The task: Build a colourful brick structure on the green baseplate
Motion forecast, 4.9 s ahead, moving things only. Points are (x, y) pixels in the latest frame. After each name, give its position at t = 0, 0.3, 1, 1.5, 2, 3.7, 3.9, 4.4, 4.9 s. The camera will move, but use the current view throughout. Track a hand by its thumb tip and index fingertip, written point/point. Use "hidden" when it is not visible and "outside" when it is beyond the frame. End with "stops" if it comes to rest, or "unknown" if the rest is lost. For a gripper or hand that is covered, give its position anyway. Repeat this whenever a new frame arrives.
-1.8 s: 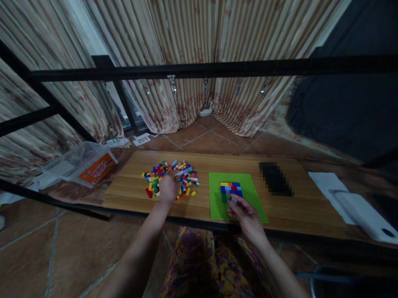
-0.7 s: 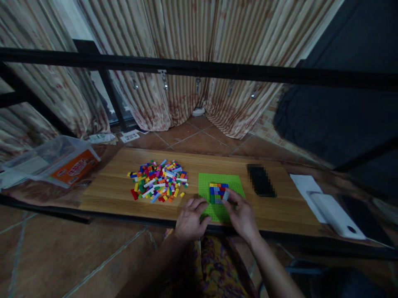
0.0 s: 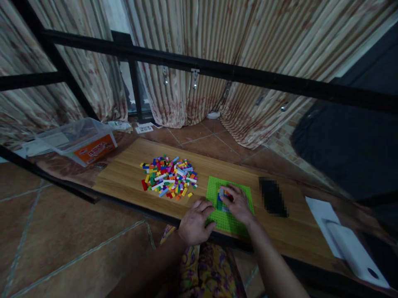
small light grey-blue brick: (221, 193) (222, 193) (222, 193) (228, 191) (242, 188) (215, 185) stops
left hand: (215, 225)/(218, 212) (216, 225)/(218, 212) (216, 227)/(217, 211) (216, 227)/(217, 211) (241, 214)/(235, 193) unknown
right hand: (222, 196)/(220, 188) (222, 196)/(220, 189) (222, 196)/(221, 189) (228, 197)/(228, 188) (243, 190)/(241, 188) (213, 185)/(216, 183) stops

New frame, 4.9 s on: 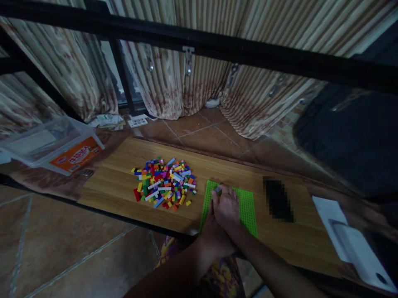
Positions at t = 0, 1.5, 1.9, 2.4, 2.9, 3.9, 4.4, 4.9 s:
small light grey-blue brick: (218, 190) (257, 204) (256, 206) (257, 205) (254, 204) (222, 201) stops
left hand: (246, 234)/(241, 206) (249, 196)/(241, 184) (250, 196)/(242, 183) (246, 193)/(241, 183) (239, 185)/(238, 182) (211, 208)/(212, 189) (211, 210)/(212, 189) (212, 209)/(215, 191)
right hand: (214, 192)/(218, 188) (256, 206)/(254, 202) (255, 207)/(254, 202) (257, 207)/(254, 200) (254, 208)/(254, 200) (221, 206)/(221, 197) stops

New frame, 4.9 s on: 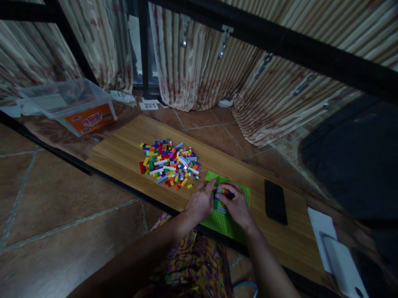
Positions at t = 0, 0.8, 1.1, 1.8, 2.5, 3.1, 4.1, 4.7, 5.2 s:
small light grey-blue brick: (220, 190) (219, 190) (220, 189) (235, 190) (235, 190) (234, 188) (231, 189) (218, 194) (218, 193)
left hand: (211, 196)/(217, 180) (212, 196)/(219, 183) (213, 197)/(220, 186) (218, 202)/(223, 195) (219, 203)/(222, 195) (218, 203)/(222, 195) (218, 203)/(223, 194) (216, 200)/(222, 192) (214, 195)/(216, 193)
right hand: (217, 194)/(219, 187) (217, 195)/(220, 185) (218, 195)/(219, 186) (234, 192)/(234, 188) (233, 192)/(233, 189) (233, 192)/(233, 189) (228, 193)/(231, 186) (221, 198)/(222, 188) (224, 200)/(222, 189)

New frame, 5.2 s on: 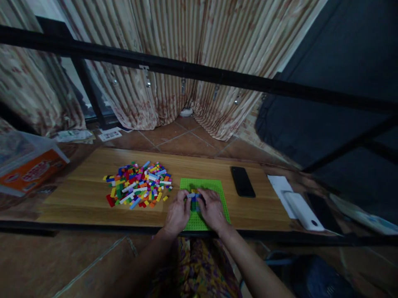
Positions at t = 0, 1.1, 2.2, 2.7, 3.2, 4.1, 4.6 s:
right hand: (199, 199)/(195, 191) (217, 204)/(216, 190) (215, 204)/(213, 193) (211, 197)/(217, 188) (211, 197)/(217, 188) (211, 198)/(216, 187) (224, 197)/(220, 195)

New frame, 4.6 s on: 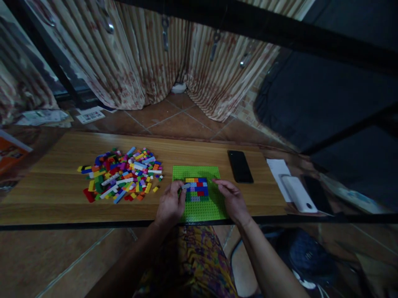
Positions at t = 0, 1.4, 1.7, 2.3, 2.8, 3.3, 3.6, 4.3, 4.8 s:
small light grey-blue brick: (186, 186) (192, 185) (193, 177) (191, 180) stops
left hand: (184, 191)/(185, 187) (184, 190)/(186, 183) (184, 191)/(185, 180) stops
right hand: (220, 186)/(216, 184) (193, 187)/(192, 183) (197, 179)/(194, 176) (193, 182)/(190, 181) (196, 182)/(193, 181) stops

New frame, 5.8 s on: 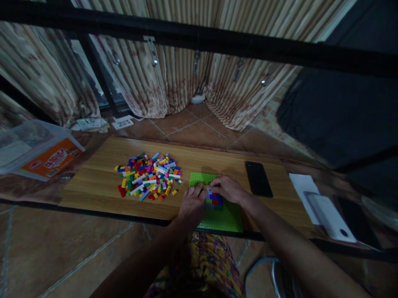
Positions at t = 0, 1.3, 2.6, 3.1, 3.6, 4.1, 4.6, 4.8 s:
red sloped brick: (122, 191) (122, 191) (122, 191) (122, 191) (116, 195) (161, 199) (180, 193) (176, 192)
left hand: (202, 200)/(208, 188) (210, 185)/(211, 189) (182, 197)/(186, 191) (119, 199)/(113, 191) (123, 198)/(120, 186) (165, 208)/(163, 197) (181, 199)/(183, 184) (174, 197)/(175, 181)

